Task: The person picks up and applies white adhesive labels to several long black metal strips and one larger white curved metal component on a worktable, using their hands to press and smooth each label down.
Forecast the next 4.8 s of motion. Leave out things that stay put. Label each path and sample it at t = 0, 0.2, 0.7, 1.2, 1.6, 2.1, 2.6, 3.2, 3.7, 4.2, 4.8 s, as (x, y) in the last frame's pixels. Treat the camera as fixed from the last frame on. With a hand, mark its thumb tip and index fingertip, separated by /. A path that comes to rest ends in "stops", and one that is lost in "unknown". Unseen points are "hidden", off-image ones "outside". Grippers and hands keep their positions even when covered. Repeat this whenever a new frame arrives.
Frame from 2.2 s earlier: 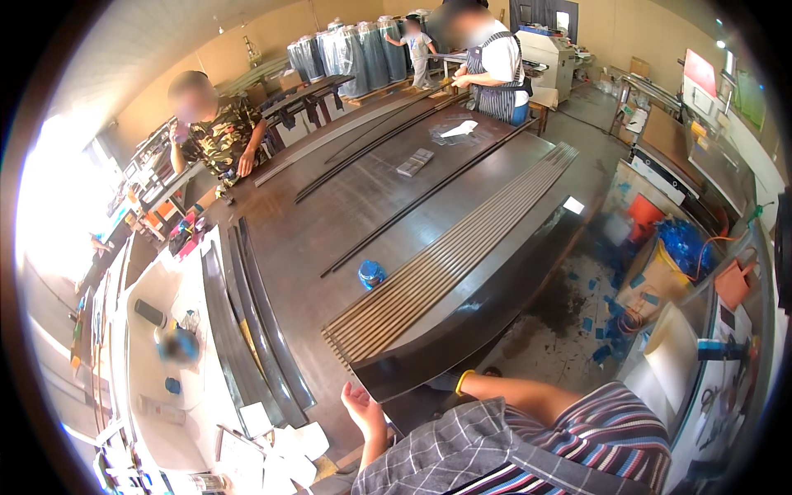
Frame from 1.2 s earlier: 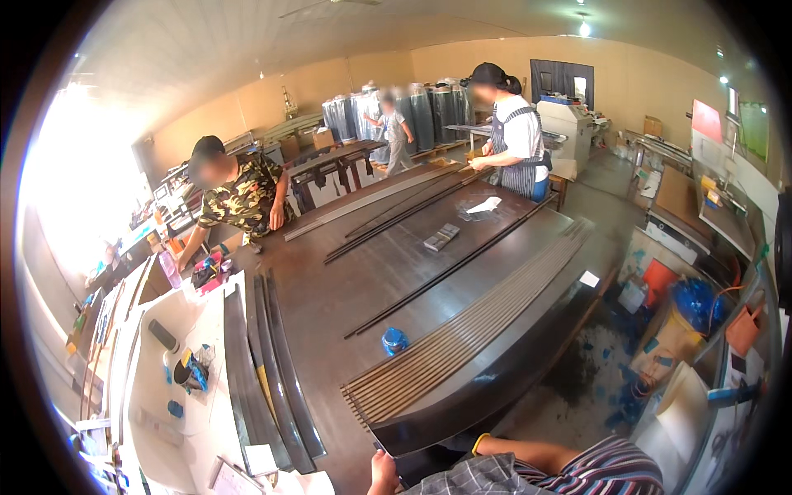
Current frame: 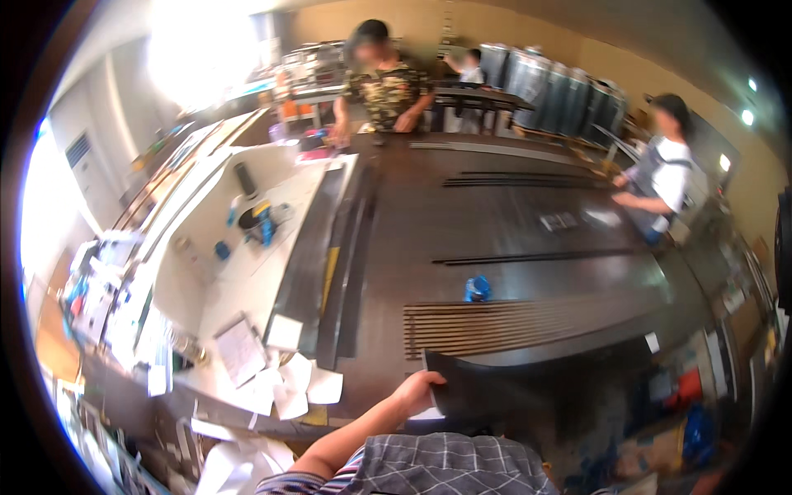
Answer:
long black flexible strips: (544, 381) (550, 375) (547, 376) (540, 379) (528, 380) (531, 381) (541, 378) (530, 376) stops
white paper square: (428, 413) (428, 413) (428, 413) (428, 413) (428, 413) (429, 402) (429, 406) (324, 383) stops
left hand: (443, 377)/(455, 377) (458, 369)/(471, 369) (454, 350)/(468, 360) (448, 359)/(462, 356) (449, 368)/(451, 366) (433, 377)/(438, 372) (435, 394)/(433, 395) (335, 389)/(321, 371) (411, 397)/(408, 386) (416, 398)/(409, 386) (417, 385)/(426, 386)
right hand: (508, 429)/(508, 426) (503, 417)/(502, 416) (454, 385)/(455, 382) (457, 373)/(461, 373) (449, 374)/(456, 361) (449, 381)/(455, 367) (460, 376)/(460, 375) (463, 377)/(464, 375) (468, 377)/(470, 373) (473, 377)/(476, 371) (475, 374)/(478, 366)

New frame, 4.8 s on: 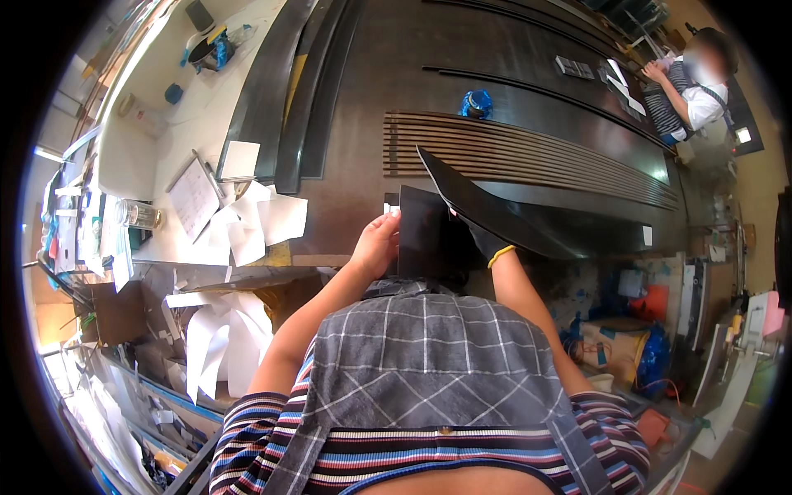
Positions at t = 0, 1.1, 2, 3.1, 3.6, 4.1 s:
white paper square: hidden (429, 241) (429, 241) (300, 203) stops
left hand: (398, 213)/(409, 215) (424, 186)/(448, 196) (453, 156)/(478, 177) (334, 213)/(331, 197) (390, 211)/(395, 203) (411, 195)/(425, 214)
right hand: (464, 207)/(469, 199) (489, 295)/(487, 292) (437, 203)/(440, 195) (458, 220)/(462, 206) (448, 220)/(455, 203) (462, 260)/(458, 255)

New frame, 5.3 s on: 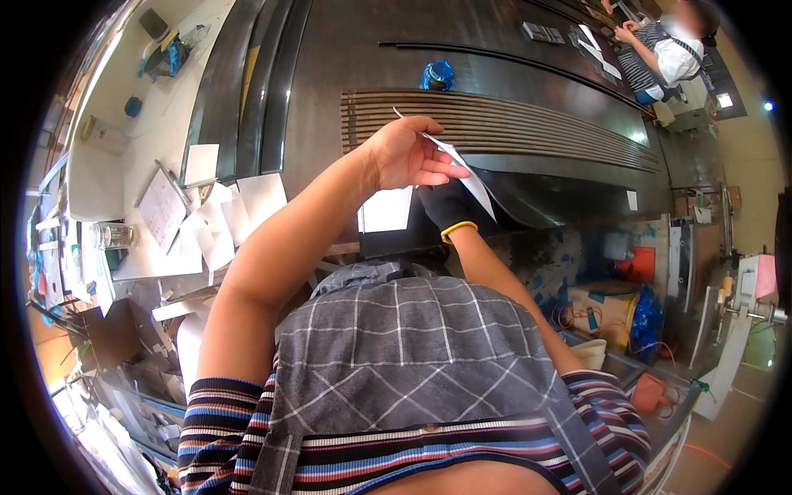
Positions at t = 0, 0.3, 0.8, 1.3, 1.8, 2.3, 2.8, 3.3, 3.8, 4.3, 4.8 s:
long black flexible strips: (526, 198) (524, 196) (531, 197) (494, 198) (506, 192) (503, 193) (512, 194) (499, 198) (490, 196) (491, 195) (501, 196)
white paper square: (385, 210) (385, 210) (385, 210) (385, 210) (384, 214) (233, 200) (263, 202) stops
left hand: (433, 126)/(453, 144) (430, 129)/(453, 145) (434, 136)/(444, 161) (379, 203)/(400, 187) (388, 204)/(387, 200) (253, 210)/(240, 196) (369, 204)/(367, 195) (366, 198)/(367, 195) (362, 195)/(384, 196) (367, 197)/(381, 205) (422, 162)/(440, 168)
right hand: (421, 179)/(425, 169) (419, 180)/(423, 171) (410, 180)/(417, 173) (416, 193)/(418, 179) (428, 181)/(426, 180) (429, 183)/(429, 182) (433, 194)/(435, 191) (442, 222)/(442, 221) (450, 218)/(452, 218) (452, 218)/(455, 220) (439, 222)/(440, 216)

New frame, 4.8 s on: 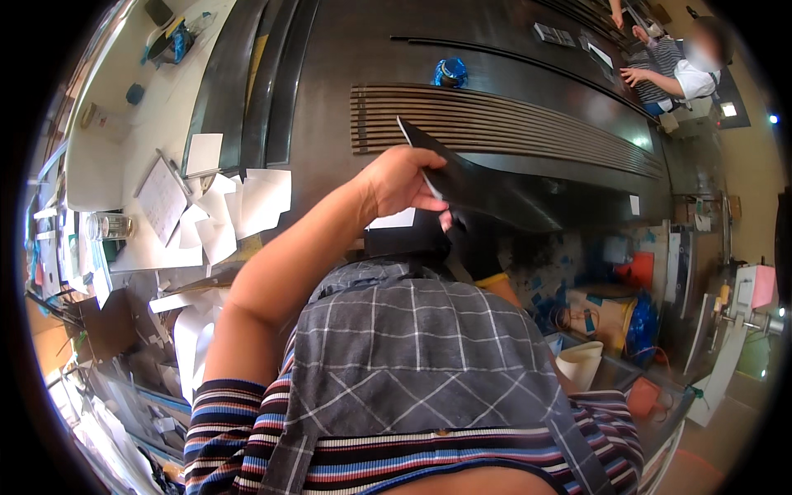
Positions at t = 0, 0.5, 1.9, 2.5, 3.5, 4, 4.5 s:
long black flexible strips: (514, 198) (533, 199) (506, 196) (503, 194) (509, 200) (533, 203) (531, 201)
white paper square: (392, 217) (392, 217) (328, 253) (255, 202) stops
left hand: (436, 160)/(453, 166) (452, 134)/(465, 145) (317, 229)/(321, 222) (357, 186)/(369, 170) (415, 162)/(434, 177) (450, 142)/(468, 162) (442, 143)/(461, 164)
right hand: (448, 221)/(448, 214) (429, 172)/(432, 172) (429, 204)/(434, 191) (435, 199)/(438, 185) (460, 260)/(459, 253) (425, 162)/(424, 163) (428, 168)/(429, 167)

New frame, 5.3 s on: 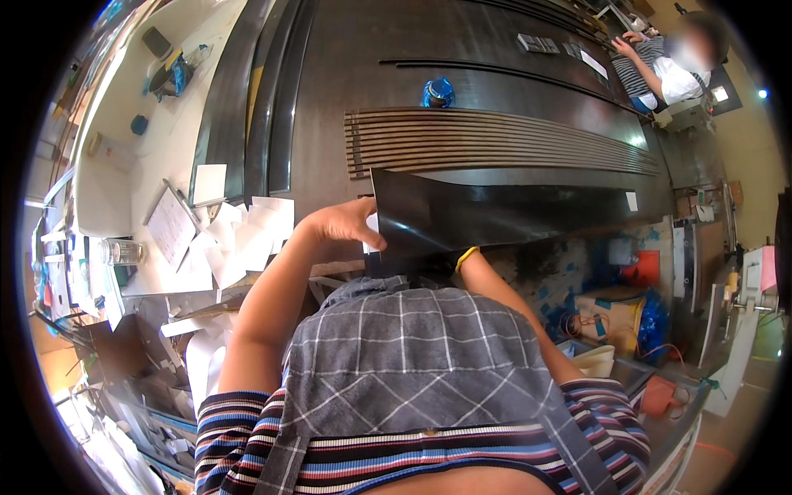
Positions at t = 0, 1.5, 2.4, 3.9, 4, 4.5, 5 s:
white paper square: hidden hidden hidden (384, 236) (383, 238) (257, 234) (258, 235)
left hand: (387, 246)/(403, 212) (363, 211)/(361, 204) (396, 209)/(402, 205) (378, 245)/(396, 212) (378, 242)/(391, 217) (250, 226)/(237, 202) (362, 222)/(359, 208)
right hand: (413, 228)/(414, 215) (422, 218)/(425, 209) (466, 284)/(462, 282) unknown

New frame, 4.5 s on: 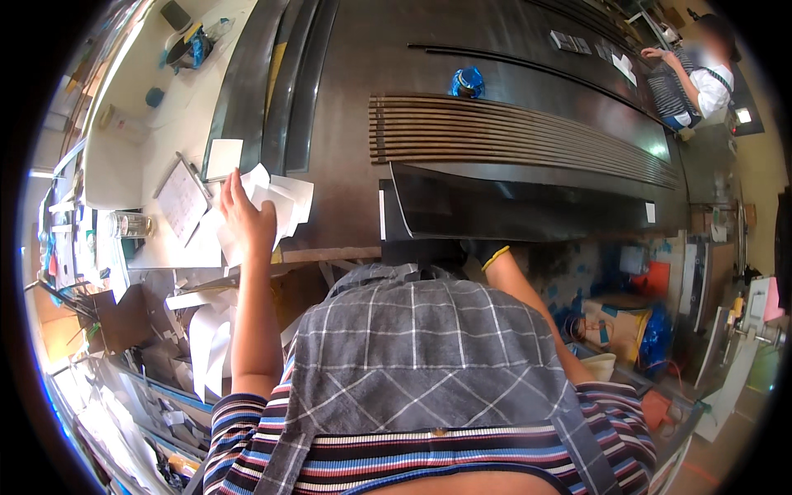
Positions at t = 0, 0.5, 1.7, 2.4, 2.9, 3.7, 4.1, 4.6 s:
long black flexible strips: hidden hidden (515, 208) (516, 207) (517, 206) (536, 209) stops
left hand: (265, 202)/(254, 176) (382, 207)/(380, 191) (391, 200)/(415, 203) (397, 205)/(387, 200) (404, 210)/(406, 213) (458, 162)/(466, 169) (456, 157)/(467, 164) (460, 152)/(471, 162)

